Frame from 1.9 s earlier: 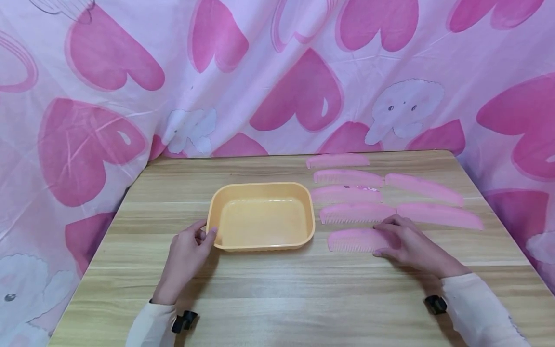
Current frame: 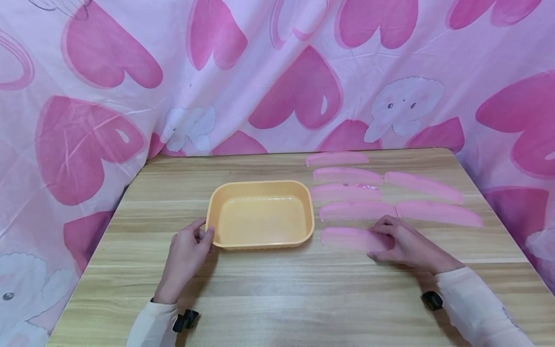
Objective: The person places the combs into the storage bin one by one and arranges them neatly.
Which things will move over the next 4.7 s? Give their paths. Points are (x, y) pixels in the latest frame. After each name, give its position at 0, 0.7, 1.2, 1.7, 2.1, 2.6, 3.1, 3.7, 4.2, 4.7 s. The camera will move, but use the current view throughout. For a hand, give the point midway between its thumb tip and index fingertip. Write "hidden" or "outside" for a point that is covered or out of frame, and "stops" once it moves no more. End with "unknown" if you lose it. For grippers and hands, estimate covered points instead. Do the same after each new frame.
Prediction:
pink plastic comb: (358, 239) (363, 234) (364, 218) (345, 202) (317, 195) (285, 192) (262, 202) (262, 214) (261, 219) (262, 219)
right hand: (370, 247) (376, 239) (381, 223) (360, 206) (332, 199) (299, 197) (275, 204) (270, 216) (269, 220) (268, 223)

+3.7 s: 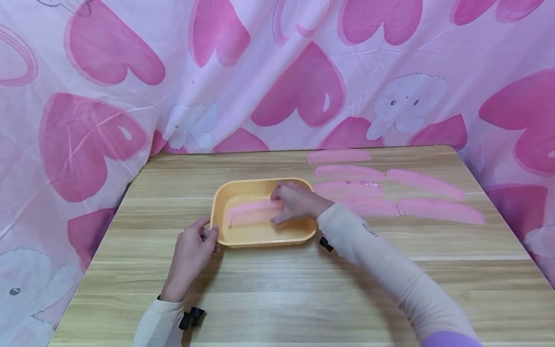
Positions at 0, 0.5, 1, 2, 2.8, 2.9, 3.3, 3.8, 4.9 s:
right hand: (272, 214) (271, 218) (271, 220) (303, 188) (361, 192) (365, 194) (373, 201) (372, 208) (367, 213)

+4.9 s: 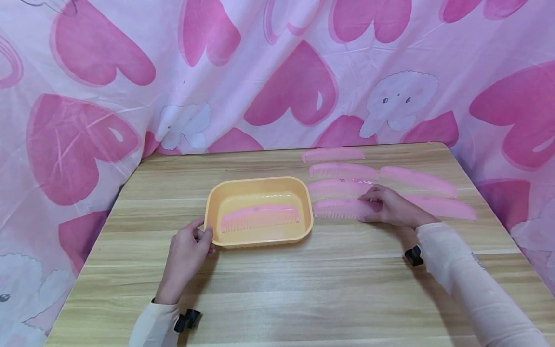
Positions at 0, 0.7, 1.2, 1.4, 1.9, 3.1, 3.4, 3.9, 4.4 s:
pink plastic comb: (349, 208) (349, 210) (348, 210) (349, 210) (351, 208) (331, 184) (309, 183) (281, 187) (261, 199)
right hand: (361, 211) (361, 213) (361, 214) (361, 215) (364, 213) (348, 186) (326, 186) (298, 193) (277, 200)

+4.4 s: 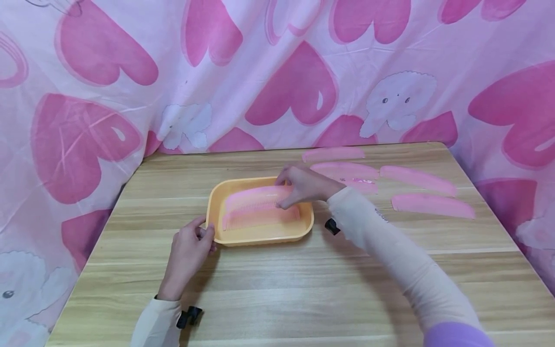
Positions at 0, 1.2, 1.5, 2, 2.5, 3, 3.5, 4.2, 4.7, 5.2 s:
pink plastic comb: (262, 197) (260, 213) stops
pink comb with floral print: (356, 185) (356, 185) (356, 185) (356, 185) (356, 185) (356, 185) (356, 185) (356, 185) (344, 185) (344, 186)
right hand: (278, 199) (270, 213) (270, 214) (270, 213) (277, 193) (305, 181) (331, 183) (350, 189) stops

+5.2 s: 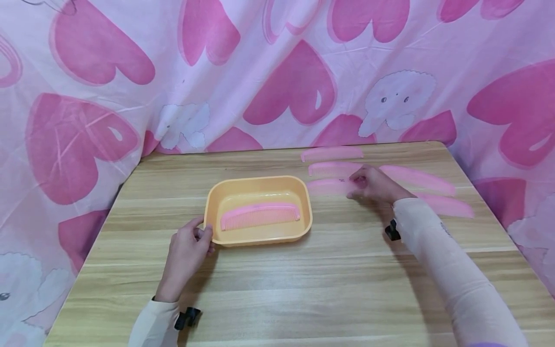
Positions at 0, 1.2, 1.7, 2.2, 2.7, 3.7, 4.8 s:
pink comb with floral print: (342, 187) (340, 190) (340, 190) (340, 191) (340, 190) (341, 176) (288, 185)
right hand: (351, 188) (351, 193) (351, 195) (348, 195) (348, 196) (355, 180) (305, 188)

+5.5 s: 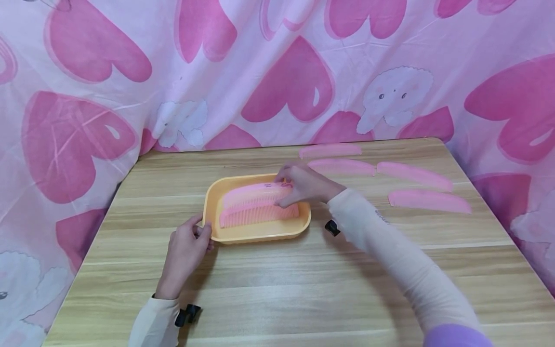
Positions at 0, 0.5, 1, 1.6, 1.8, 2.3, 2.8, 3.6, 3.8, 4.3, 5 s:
pink comb with floral print: (260, 194) (256, 202) (257, 208) stops
right hand: (276, 196) (268, 202) (268, 208) (268, 210) (268, 211) (268, 203) (286, 179) (335, 180) (343, 177) (346, 168) (347, 168)

